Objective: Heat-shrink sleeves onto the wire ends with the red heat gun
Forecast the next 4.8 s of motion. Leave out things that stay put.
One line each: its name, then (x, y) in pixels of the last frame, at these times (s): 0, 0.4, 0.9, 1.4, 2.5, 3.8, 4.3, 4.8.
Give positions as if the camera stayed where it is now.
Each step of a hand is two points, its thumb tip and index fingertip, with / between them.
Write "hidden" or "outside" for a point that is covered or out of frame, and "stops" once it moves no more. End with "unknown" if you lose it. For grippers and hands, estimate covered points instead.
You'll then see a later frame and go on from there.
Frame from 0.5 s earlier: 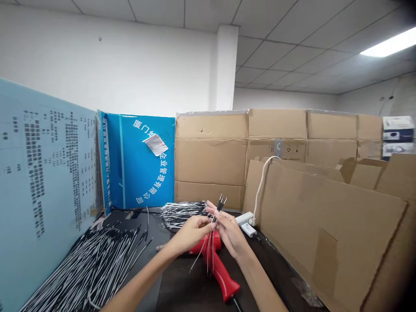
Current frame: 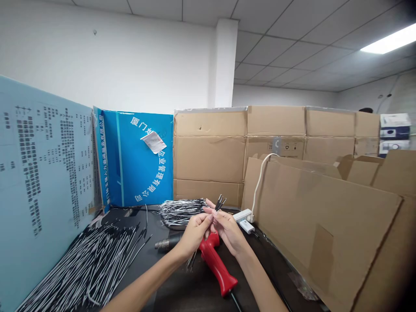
red heat gun: (205, 244) (205, 244) (205, 244) (205, 244) (205, 244) (205, 244) (204, 241) (238, 215)
bunch of wires with black sleeves: (208, 227) (209, 227) (209, 231) (206, 229) (190, 248) (175, 270) (172, 267) (159, 261)
left hand: (214, 214)/(215, 229) (214, 217)/(219, 226) (216, 216)/(219, 224) (213, 214)/(216, 223) (202, 226)/(202, 237) (190, 241)/(192, 250) (185, 240)/(187, 248) (172, 234)/(178, 237)
right hand: (214, 211)/(208, 213) (218, 207)/(217, 207) (217, 208)/(214, 212) (214, 212)/(210, 211) (205, 224)/(201, 222) (210, 241)/(208, 233) (204, 260)/(213, 262) (225, 231)/(225, 225)

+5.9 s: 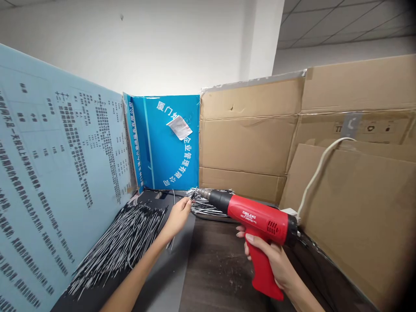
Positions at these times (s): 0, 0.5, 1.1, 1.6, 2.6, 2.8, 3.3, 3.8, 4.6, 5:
red heat gun: (257, 219) (257, 220) (252, 220) (247, 221) (246, 222) (246, 222) (243, 221) (245, 221) (249, 222) (250, 224)
bunch of wires with black sleeves: (180, 218) (179, 217) (179, 219) (182, 218) (183, 218) (180, 219) (182, 217) (181, 217) (184, 226) (186, 229)
left hand: (193, 200)/(196, 203) (193, 200)/(195, 202) (191, 201)/(194, 207) (191, 203)/(194, 210) (192, 204)/(194, 212) (191, 203)/(193, 213) (191, 203)/(193, 212) (191, 203)/(193, 210) (189, 201)/(187, 208) (186, 204)/(182, 211)
right hand: (248, 234)/(242, 229) (248, 235)/(242, 234) (242, 237)/(239, 237) (239, 238)/(235, 238) (238, 238)/(236, 239) (238, 237)/(236, 238) (236, 239)/(234, 240) (238, 237)/(237, 239) (240, 238)/(236, 238) (241, 240)/(236, 238)

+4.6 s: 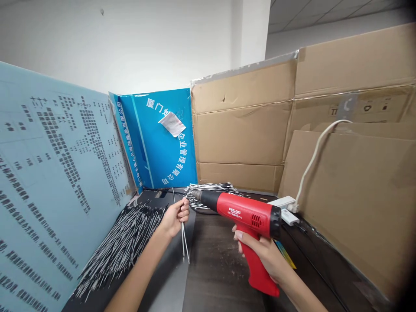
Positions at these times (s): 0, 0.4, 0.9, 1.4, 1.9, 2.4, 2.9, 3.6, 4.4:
red heat gun: (245, 214) (247, 216) (247, 216) (246, 216) (240, 219) (236, 225) (239, 225) (238, 230) (235, 233)
bunch of wires with black sleeves: (183, 223) (186, 225) (188, 228) (187, 229) (176, 195) (210, 189) hidden hidden hidden
left hand: (187, 198)/(185, 205) (184, 201)/(180, 209) (187, 204)/(183, 212) (185, 204)/(181, 213) (187, 180)/(189, 185) (219, 186)/(219, 189) (215, 187)/(221, 180) (141, 210)/(138, 211) (134, 204)/(132, 206)
right hand: (237, 231)/(235, 230) (238, 233)/(234, 231) (238, 232)/(234, 231) (237, 233)/(233, 231) (235, 233)/(231, 233) (236, 233)/(233, 238) (237, 230)/(236, 238) (235, 230)/(243, 242) (234, 231)/(244, 246)

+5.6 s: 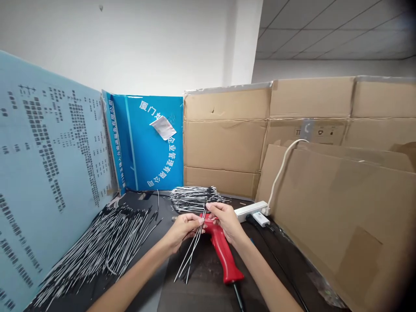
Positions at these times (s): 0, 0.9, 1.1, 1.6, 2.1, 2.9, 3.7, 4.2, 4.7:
bunch of wires with black sleeves: (197, 238) (198, 246) (198, 247) (199, 243) (211, 246) (213, 226) (210, 225) stops
left hand: (204, 220)/(203, 223) (205, 223)/(208, 225) (204, 223)/(207, 225) (206, 225)/(210, 224) (197, 203)/(203, 203) (223, 216)/(226, 222) (92, 231)/(94, 229) (143, 217)/(138, 219) (148, 211)/(140, 215)
right hand: (209, 204)/(206, 207) (204, 212)/(203, 215) (203, 212)/(203, 216) (207, 208)/(205, 211) (209, 207)/(208, 211) (224, 198)/(222, 197) (202, 213)/(199, 213) (200, 216)/(197, 217) (199, 218)/(197, 219)

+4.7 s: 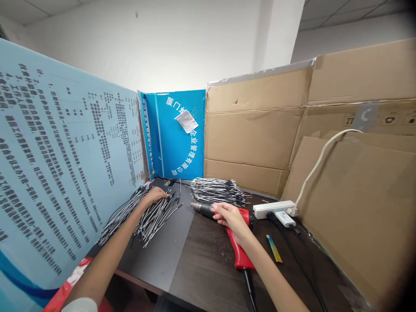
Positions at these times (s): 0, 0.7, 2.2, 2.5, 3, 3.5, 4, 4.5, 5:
bunch of wires with black sleeves: (222, 214) (222, 214) (232, 213) (235, 212) (234, 212) (234, 214) (226, 209) stops
left hand: (171, 194)/(165, 197) (172, 181)/(169, 184) (228, 176)/(233, 178) (235, 184)/(241, 189) (234, 183)/(234, 189) (233, 182)/(231, 189) (227, 178)/(224, 184) (228, 178)/(229, 179) (229, 180)/(228, 186)
right hand: (214, 205)/(213, 206) (213, 204)/(213, 205) (231, 192)/(226, 198) (236, 190)/(233, 199) (234, 192)/(227, 197) (234, 191)/(228, 197) (227, 194)/(221, 195) (226, 196)/(223, 197) (224, 197)/(221, 197)

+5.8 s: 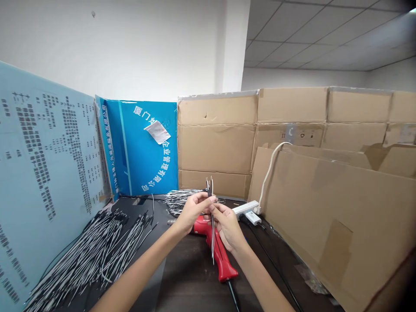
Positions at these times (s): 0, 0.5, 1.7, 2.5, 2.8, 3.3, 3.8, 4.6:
bunch of wires with black sleeves: (212, 219) (209, 222) (210, 223) (208, 224) (209, 226) (206, 232) (206, 235) (209, 235)
left hand: (214, 197)/(214, 200) (205, 189)/(209, 193) (206, 191)/(205, 185) (205, 191)/(204, 182) (204, 191)/(204, 185) (205, 197)/(192, 205) (202, 197)/(187, 207) (207, 196)/(187, 202)
right hand: (210, 206)/(206, 205) (207, 208)/(204, 209) (208, 208)/(204, 208) (205, 211)/(202, 214) (206, 210)/(202, 212) (201, 216)/(199, 220) (199, 218)/(196, 222) (202, 217)/(198, 219)

